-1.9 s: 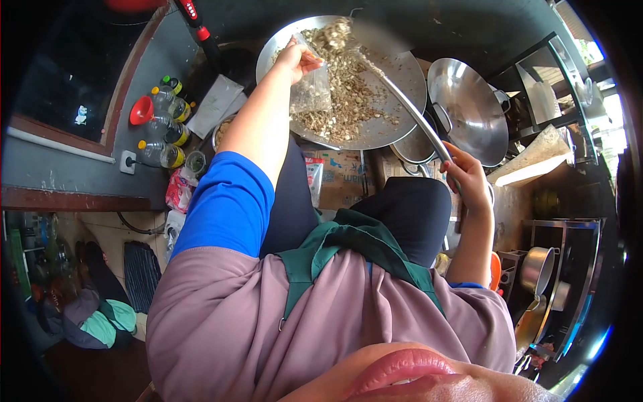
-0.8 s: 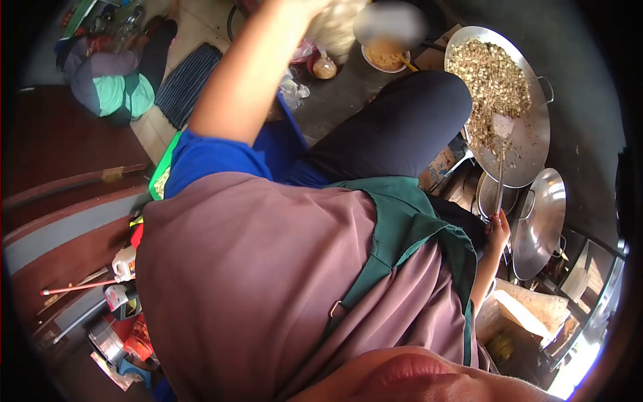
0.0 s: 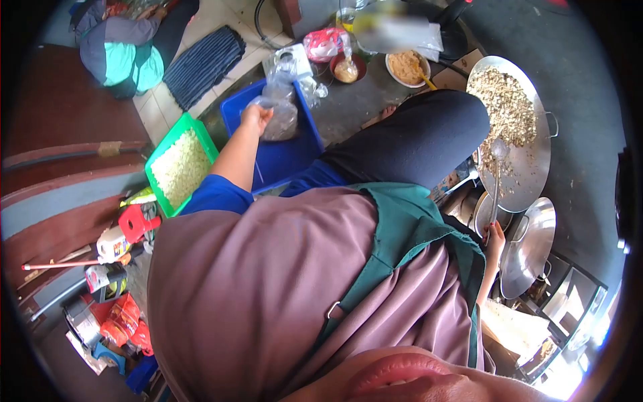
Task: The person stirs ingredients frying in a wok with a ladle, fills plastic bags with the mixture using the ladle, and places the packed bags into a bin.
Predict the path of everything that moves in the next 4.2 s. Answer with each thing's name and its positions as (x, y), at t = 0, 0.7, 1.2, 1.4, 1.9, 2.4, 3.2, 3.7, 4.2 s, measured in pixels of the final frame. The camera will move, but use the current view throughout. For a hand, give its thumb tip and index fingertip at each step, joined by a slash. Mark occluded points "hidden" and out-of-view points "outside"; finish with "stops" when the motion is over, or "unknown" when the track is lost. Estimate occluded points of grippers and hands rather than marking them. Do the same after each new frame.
clear plastic bag: (279, 116) (283, 120) (290, 127) (263, 101) stops
red and white packet of plastic bags: (428, 158) (428, 158) (428, 158) (428, 158) (428, 158) (428, 158) (425, 145) (456, 146) (452, 177)
left hand: (260, 106)/(261, 102) (274, 100)/(272, 112) (275, 92)/(276, 90) (267, 89)/(267, 87) (475, 54)/(472, 35) (465, 87)/(465, 71) (463, 71)/(467, 62) (480, 108)/(485, 104) (457, 191)/(451, 196)
right hand: (492, 223)/(492, 218) (495, 219)/(495, 214) (494, 226)/(498, 218) (495, 227)/(498, 219) (496, 221)/(500, 224) (435, 199)/(431, 192) (425, 142)/(423, 148) (448, 155)/(447, 156) (430, 196)/(433, 196)

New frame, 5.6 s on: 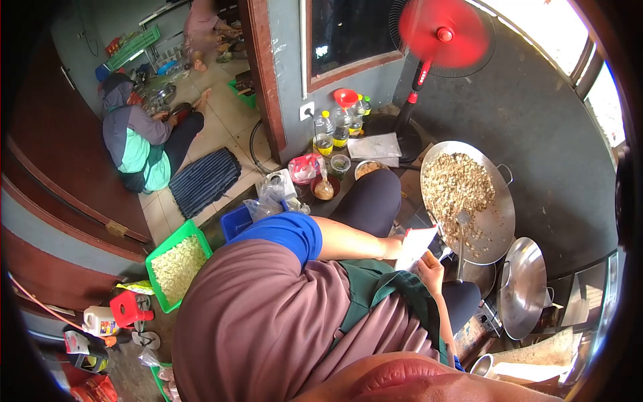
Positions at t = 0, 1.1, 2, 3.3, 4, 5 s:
red and white packet of plastic bags: (415, 247) (407, 241) (407, 238) (410, 238) (410, 235) (402, 237)
left hand: (419, 256)/(423, 256) (405, 260)/(406, 259) (404, 255)/(405, 256) (408, 252)/(414, 249) (412, 246)/(415, 246) (412, 240)/(410, 248)
right hand: (418, 260)/(422, 249) (413, 253)/(416, 244) (411, 252)/(417, 242) (410, 247)/(416, 239) (417, 249)/(423, 238) (402, 260)/(407, 257)

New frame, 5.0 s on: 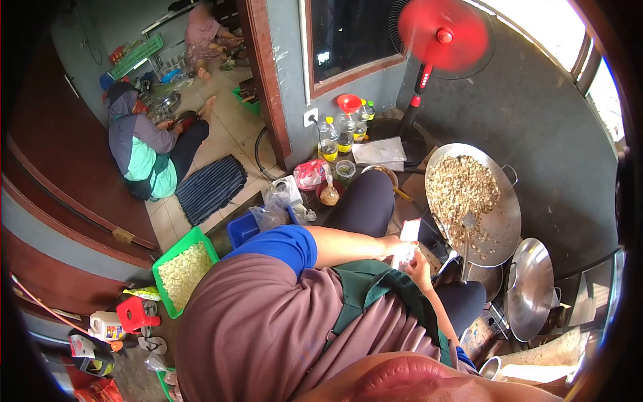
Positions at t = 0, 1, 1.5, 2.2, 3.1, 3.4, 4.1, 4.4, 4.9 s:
red and white packet of plastic bags: (407, 241) (411, 251) (419, 244) hidden hidden (401, 234) (396, 256) (395, 266) hidden
clear plastic bag: hidden hidden hidden (450, 263) (403, 253) (408, 252) (407, 239) (409, 215) (419, 232)
left hand: (416, 244)/(415, 252) (415, 251)/(413, 222) (418, 274)/(432, 254) (426, 258)/(431, 254) (415, 237)/(413, 238) (408, 264)/(410, 263) (409, 208)/(423, 215) (400, 178)/(402, 188) (419, 194)/(412, 205)
right hand: (408, 264)/(412, 261) (421, 258)/(422, 259) (419, 261)/(417, 260) (474, 258)/(472, 255) (434, 258)/(432, 253) (409, 260)/(406, 253) (442, 251)/(437, 250) (434, 253)/(423, 247) (417, 260)/(408, 246)

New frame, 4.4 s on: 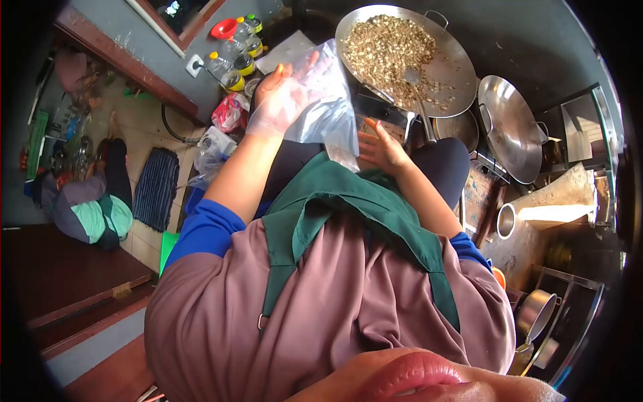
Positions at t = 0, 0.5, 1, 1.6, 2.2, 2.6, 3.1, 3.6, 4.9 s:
clear plastic bag: (313, 98) (332, 111) (390, 145) (380, 128) (364, 126) (361, 129) (373, 135) (347, 130) (358, 115)
left hand: (280, 66)/(287, 74) (306, 69)/(304, 86) (373, 105)/(385, 112) (362, 109)/(349, 92) (347, 109)/(347, 111) (342, 110)/(337, 113) (358, 134)/(362, 133) (328, 101)/(335, 109) (341, 122)/(340, 115)
right hand: (378, 124)/(366, 123) (360, 141)/(344, 130) (387, 150)/(371, 145) (390, 127)/(398, 132) (377, 126)/(378, 133) (383, 131)/(386, 122) (392, 125)/(391, 118) (365, 140)/(358, 136) (420, 133)/(431, 119)

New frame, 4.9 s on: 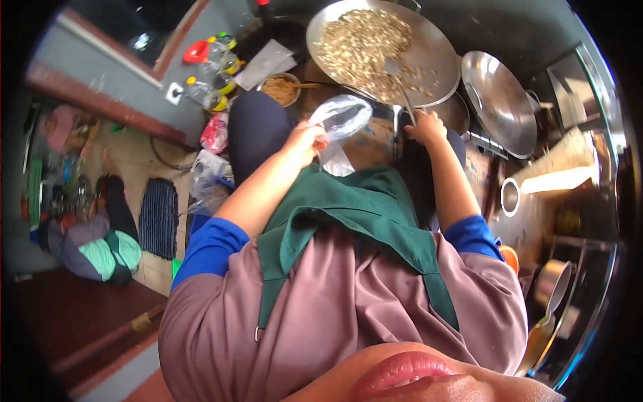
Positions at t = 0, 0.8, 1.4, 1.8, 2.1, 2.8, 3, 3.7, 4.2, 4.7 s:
long metal ladle: (405, 97) (406, 79) (390, 94) (412, 77) (412, 83) (436, 60) (443, 96) (424, 75) (416, 61) (448, 82)
clear plastic bag: (339, 121) (317, 68) (326, 18) (323, 22) (346, 23) (360, 36) (356, 50) (360, 32) (363, 39) (357, 32)
left hand: (323, 131)/(321, 124) (300, 78)/(302, 78) (315, 20)/(312, 20) (336, 24)/(328, 21) (357, 38)/(357, 27) (353, 23)/(353, 25) (352, 29)/(353, 32) (360, 23)/(354, 13) (370, 23)/(362, 13) (361, 17)/(353, 8)
right hand: (407, 127)/(415, 110) (442, 81)/(440, 74) (400, 104)/(398, 108) (441, 109)/(435, 106) (448, 112)/(441, 107) (470, 105)/(470, 88) (475, 103)/(470, 104) (443, 86)/(438, 84) (460, 92)/(457, 72) (469, 90)/(466, 91)

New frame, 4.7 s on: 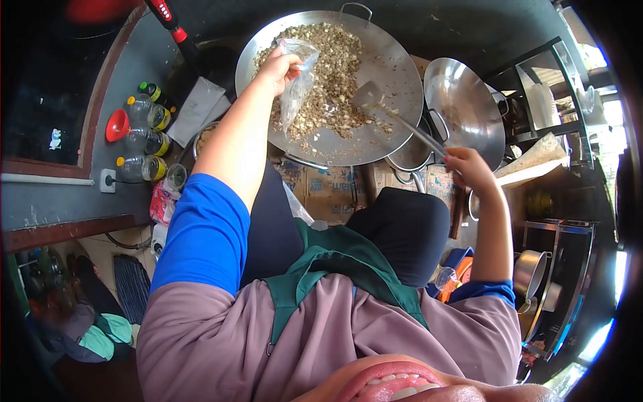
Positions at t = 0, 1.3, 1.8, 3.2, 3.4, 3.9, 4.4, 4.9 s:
long metal ladle: (414, 130) (410, 96) (379, 158) (395, 119) (408, 115) (373, 136) (367, 142) (367, 142)
clear plastic bag: (296, 80) (303, 88) (291, 81) (299, 93) (297, 90) (299, 85) (300, 89) (314, 71)
left hand: (299, 61)/(288, 43) (300, 58)/(281, 42) (279, 55)/(279, 54) (298, 52)/(287, 37) (294, 51)/(282, 39) (291, 48)/(284, 35) (293, 45)/(287, 32) (290, 50)/(290, 42)
right hand: (444, 161)/(440, 157) (482, 181)/(481, 151) (442, 170)/(434, 174) (466, 188)/(460, 159) (479, 192)/(478, 164) (401, 170)/(399, 163) (341, 77)/(343, 81) (350, 36)/(355, 37)

